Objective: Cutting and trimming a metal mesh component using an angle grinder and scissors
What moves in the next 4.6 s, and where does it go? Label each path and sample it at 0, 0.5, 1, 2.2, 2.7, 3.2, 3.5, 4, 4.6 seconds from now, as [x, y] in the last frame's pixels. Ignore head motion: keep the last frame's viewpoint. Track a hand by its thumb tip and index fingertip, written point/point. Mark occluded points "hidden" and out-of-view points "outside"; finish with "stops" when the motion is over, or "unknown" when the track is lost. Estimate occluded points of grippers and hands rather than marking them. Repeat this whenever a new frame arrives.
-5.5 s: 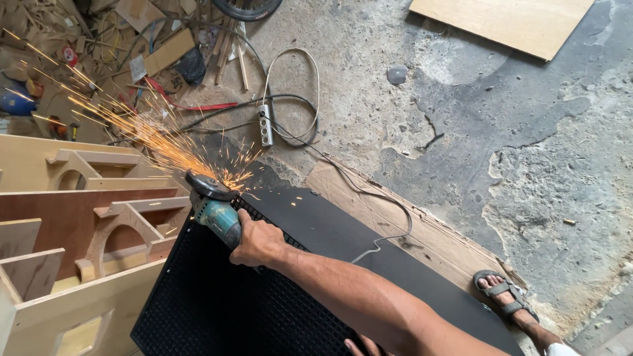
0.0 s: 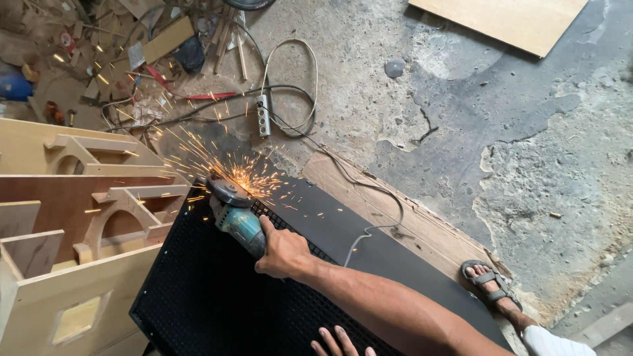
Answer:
teal angle grinder: [237, 218] [241, 221] [246, 226] [255, 229] [258, 234] [262, 237] [266, 239] [271, 242] [277, 248]
right hand: [261, 264]/[264, 219] [265, 269]/[266, 223] [274, 272]/[272, 229] [285, 278]/[283, 230] [289, 284]/[286, 239] [295, 287]/[290, 241] [298, 290]/[295, 239] [305, 295]/[300, 243] [311, 301]/[306, 246]

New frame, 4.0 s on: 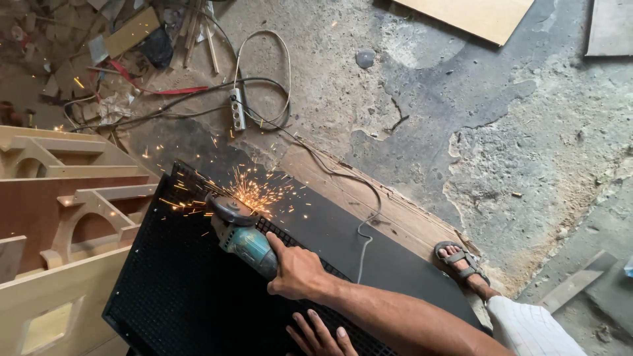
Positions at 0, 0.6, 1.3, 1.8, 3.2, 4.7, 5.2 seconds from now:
teal angle grinder: [240, 236] [247, 242] [255, 246] [262, 251] [277, 263] [291, 272] [297, 277]
left hand: [339, 329]/[314, 312] [338, 329]/[312, 313] [336, 330]/[304, 319] stops
right hand: [276, 286]/[270, 235] [282, 291]/[276, 238] [292, 297]/[286, 243] [298, 301]/[292, 247] [318, 313]/[304, 262] [330, 329]/[318, 269] [342, 337]/[327, 273]

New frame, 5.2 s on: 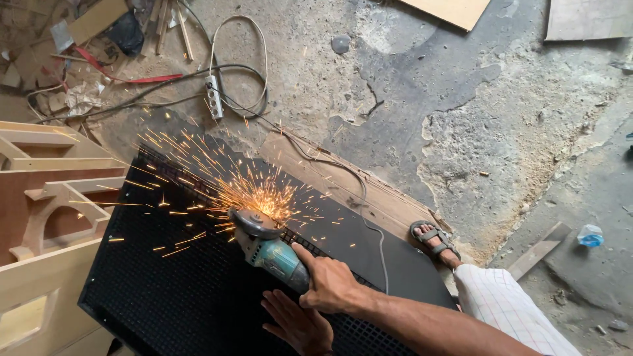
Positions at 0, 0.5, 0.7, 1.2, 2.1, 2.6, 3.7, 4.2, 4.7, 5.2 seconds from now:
teal angle grinder: [266, 249] [276, 254] [278, 255] [284, 258] [292, 262] [300, 267] [307, 291] [302, 274] stops
left hand: [310, 299]/[277, 293] [305, 303]/[277, 293] [305, 300]/[276, 293] [305, 298]/[276, 291] [305, 299]/[277, 289] [304, 298]/[276, 289] [392, 324]/[350, 321] [390, 330]/[345, 320] [387, 333]/[345, 320] [385, 331]/[344, 320]
right hand: [309, 301]/[296, 244] [315, 305]/[304, 249] [316, 306]/[306, 250] [324, 308]/[311, 253] [333, 314]/[320, 256] [344, 320]/[326, 262] [354, 343]/[332, 283] [346, 322]/[328, 266] stops

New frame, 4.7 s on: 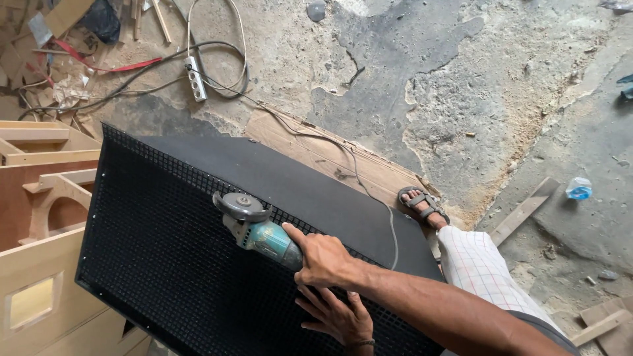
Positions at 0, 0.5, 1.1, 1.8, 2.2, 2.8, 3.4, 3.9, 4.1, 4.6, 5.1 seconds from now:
teal angle grinder: [257, 233] [259, 232] [264, 232] [270, 235] [271, 236] [274, 238] [280, 239] [287, 242] [288, 243] [294, 245] [298, 248]
right hand: [302, 275]/[286, 224] [302, 274]/[287, 224] [305, 275]/[291, 224] [309, 282]/[297, 227] [306, 284]/[298, 230] [317, 281]/[303, 234] [323, 284]/[307, 235] [328, 284]/[313, 242] [325, 285]/[314, 245] [338, 286]/[314, 239] [342, 294]/[326, 241]

